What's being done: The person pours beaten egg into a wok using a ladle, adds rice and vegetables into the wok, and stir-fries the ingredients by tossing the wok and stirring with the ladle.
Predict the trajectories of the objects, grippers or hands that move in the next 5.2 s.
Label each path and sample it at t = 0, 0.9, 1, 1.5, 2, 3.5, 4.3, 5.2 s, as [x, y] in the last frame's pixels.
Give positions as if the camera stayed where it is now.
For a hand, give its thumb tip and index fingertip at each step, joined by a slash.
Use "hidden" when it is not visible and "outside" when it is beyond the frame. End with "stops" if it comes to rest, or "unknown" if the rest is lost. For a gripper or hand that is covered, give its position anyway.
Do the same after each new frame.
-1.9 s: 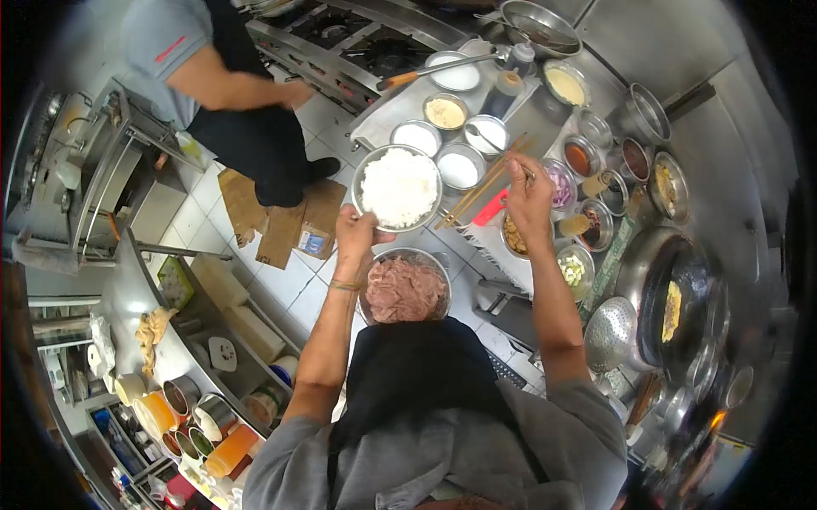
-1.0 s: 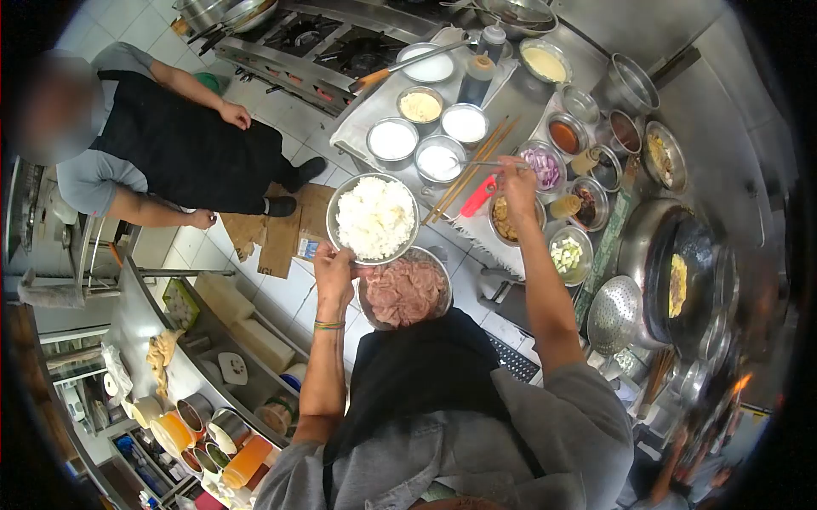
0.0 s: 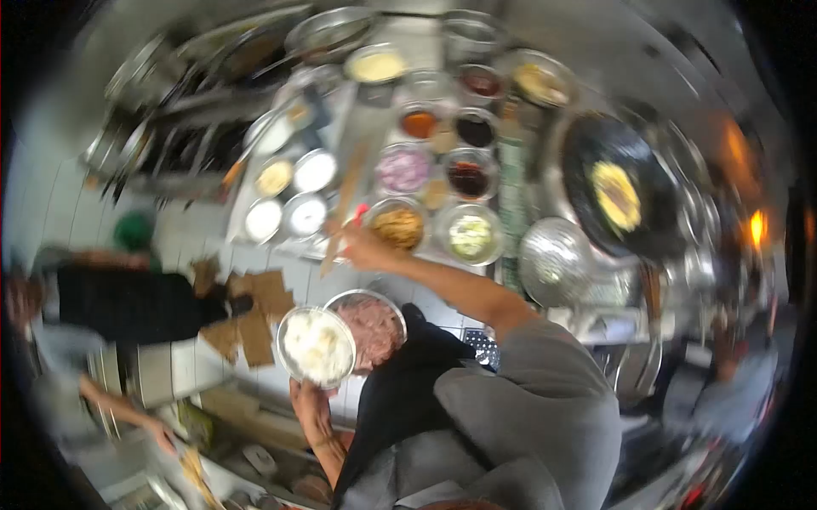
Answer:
large steel bowl: [317, 347] [426, 402] [443, 404] [544, 359] [661, 226] [658, 205] [657, 163] [678, 244]
left hand: [313, 374]/[306, 358] [392, 416]/[398, 394] [405, 418]/[409, 394] [497, 381]/[500, 359] [635, 219]/[633, 205] [646, 185]/[648, 184] [650, 150]/[648, 147] [670, 226]/[673, 220]
right hand: [340, 253]/[331, 233] [497, 415]/[498, 400] [504, 415]/[505, 400] [591, 392]/[591, 383] [607, 381]/[608, 373] [610, 389]/[610, 383] [617, 384]/[616, 380] [571, 448]/[573, 443]

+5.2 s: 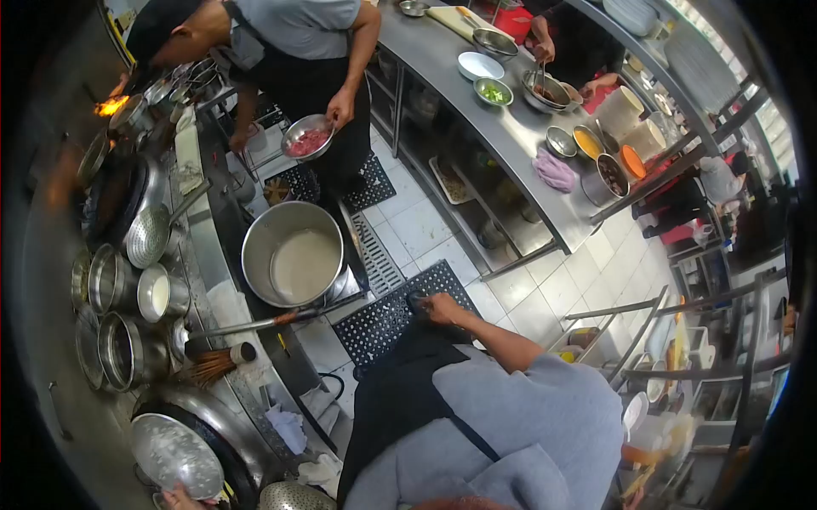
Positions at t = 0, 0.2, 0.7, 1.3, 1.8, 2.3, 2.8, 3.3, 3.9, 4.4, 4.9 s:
large steel bowl: [176, 456] [245, 409] [332, 366] [341, 392] [325, 467] [318, 485] [321, 378] [506, 150] [560, 130] stops
small steel bowl: [493, 93] [493, 93] [493, 93] [428, 189] [112, 455] [169, 463] [326, 368] [514, 152] [561, 129] stops
pink cloth: [554, 171] [554, 171] [554, 171] [554, 171] [554, 171] [554, 171] [554, 171] [554, 171] [548, 160] [510, 107] [535, 162]
left hand: [186, 491]/[176, 481] [242, 430]/[240, 428] [335, 400]/[332, 403] [353, 419]/[354, 421] [347, 489]/[349, 487] [344, 503]/[346, 505] [326, 411]/[318, 407] [408, 255]/[409, 254] [368, 303]/[367, 307] [368, 289]/[367, 292] [463, 140]/[457, 139]
right hand: [429, 309]/[420, 306] [443, 273]/[441, 272] [494, 97]/[486, 108] [443, 195]/[432, 192] [122, 448]/[87, 438] [167, 440]/[148, 452] [335, 340]/[315, 313] [531, 162]/[536, 157] [548, 165]/[567, 159] [502, 109]/[508, 107] [542, 180]/[546, 168]

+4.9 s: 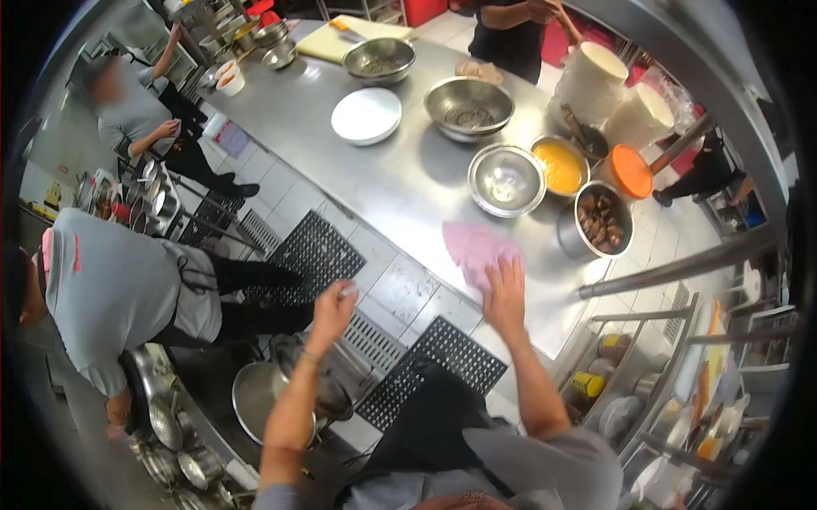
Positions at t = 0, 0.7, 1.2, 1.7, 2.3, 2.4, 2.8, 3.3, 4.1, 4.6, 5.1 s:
large steel bowl: [506, 181] [506, 181] [496, 172] [431, 154] [369, 130] [369, 130] [369, 130] [369, 130] [369, 130] hidden hidden
small steel bowl: [507, 178] [507, 178] [497, 171] [432, 151] [369, 126] [369, 126] [369, 126] [369, 126] hidden hidden hidden
pink cloth: [479, 252] [489, 248] [510, 226] [510, 226] [526, 290] [532, 295] [561, 288] [561, 288] hidden hidden hidden
white plate: [366, 116] [369, 132] [415, 218] [413, 245] [467, 223] [484, 218] [495, 217] [495, 217] hidden hidden hidden
long metal ladle: [259, 489] [259, 489] [259, 489] [259, 489] [259, 489] [259, 489] [259, 489] [259, 489] [259, 489] outside outside
left hand: [355, 292]/[352, 286] [380, 170]/[367, 157] [413, 266]/[399, 254] [408, 292]/[393, 281] [458, 271]/[445, 259] [471, 266]/[463, 248] [415, 376]/[411, 350] outside outside outside outside
right hand: [490, 288]/[492, 268] [493, 285]/[502, 262] [519, 214]/[539, 182] [446, 186]/[452, 162] [536, 324]/[540, 307] [553, 321]/[557, 308] [501, 310]/[511, 293] [355, 413]/[347, 406] [284, 495]/[265, 491] outside outside

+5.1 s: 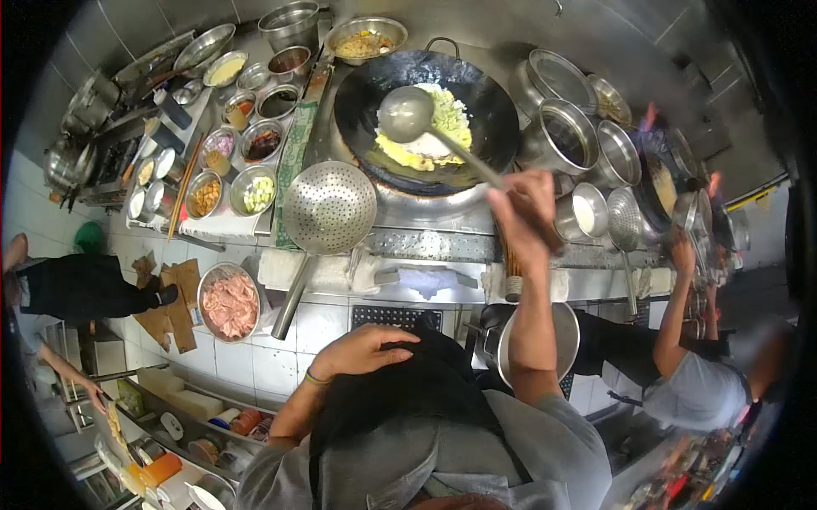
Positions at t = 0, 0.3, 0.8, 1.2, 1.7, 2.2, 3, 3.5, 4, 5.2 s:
long metal ladle: [462, 156] [503, 108] [507, 89] [484, 89] [511, 112] [509, 124] [491, 156] [503, 194] stops
black wok: [426, 121] [426, 121] [426, 121] [426, 121] [426, 121] [426, 121] [426, 121] [431, 122] [413, 127] [401, 114]
left hand: [408, 359]/[418, 342] [422, 274]/[423, 263] [381, 251]/[388, 245] [430, 191]/[431, 173] [431, 188]/[424, 185] [430, 191]/[424, 188] outside [456, 168]/[439, 169] [453, 218]/[430, 217] [452, 195]/[430, 201]
right hand: [491, 193]/[505, 181] [566, 74]/[537, 93] [583, 46]/[560, 78] [522, 39]/[513, 63] [554, 96]/[538, 126] [531, 111]/[511, 132] [496, 176]/[492, 177] [461, 329]/[460, 329] [491, 281]/[487, 277] [488, 280]/[481, 275]

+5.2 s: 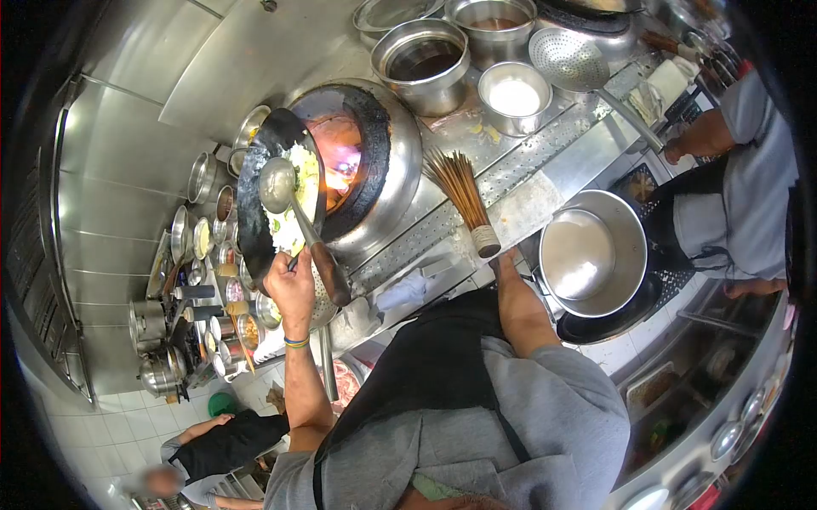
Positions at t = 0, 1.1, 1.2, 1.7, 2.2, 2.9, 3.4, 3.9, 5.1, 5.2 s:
long metal ladle: [304, 227] [304, 227] [304, 227] [221, 190] [229, 216] [221, 159] [204, 184] [242, 202] [203, 201] [200, 194]
black wok: [281, 194] [308, 187] [307, 181] stops
left hand: [306, 248]/[296, 267] [335, 252]/[322, 264] [332, 244]/[321, 254] [305, 232]/[312, 241] [158, 420]/[165, 426] [208, 358]/[231, 376] [311, 228]/[314, 241] [315, 231]/[321, 238] [310, 234]/[316, 247] [307, 233]/[313, 248]
right hand: [503, 226]/[496, 225] [479, 292]/[481, 284] [462, 306]/[457, 302] [227, 131]/[243, 151] [213, 161]/[227, 170] [230, 133]/[245, 139] [212, 157]/[233, 162] [244, 150]/[264, 159] [215, 164]/[230, 175] [211, 153]/[230, 165]

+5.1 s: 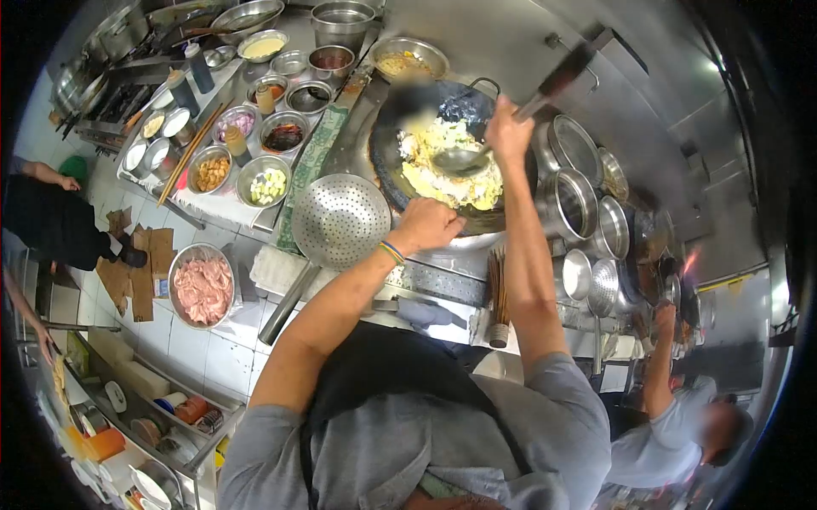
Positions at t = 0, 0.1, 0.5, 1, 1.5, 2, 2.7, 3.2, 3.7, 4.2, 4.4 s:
long metal ladle: [508, 121] [534, 130] [538, 165] [545, 152] [564, 171] [606, 186] [548, 170] [525, 143] [476, 124] [495, 126] [514, 115]
black wok: [447, 158] [448, 157] [450, 157] [440, 181] [448, 176] [452, 158] [448, 172] [450, 156] stops
left hand: [461, 223]/[441, 229] [461, 220]/[439, 228] [461, 220]/[444, 226] [492, 245]/[469, 249] [489, 231]/[469, 238] [458, 221]/[445, 226] [448, 267]/[436, 272] [459, 221]/[447, 228] stops
right hand: [502, 98]/[497, 121] [529, 104]/[519, 127] [556, 134]/[544, 151] [543, 109]/[545, 142] [566, 130]/[559, 165] [629, 156]/[602, 174] [555, 137]/[549, 166] [522, 115]/[514, 136] [471, 101]/[466, 119] [494, 100]/[487, 119] [509, 87]/[499, 106]

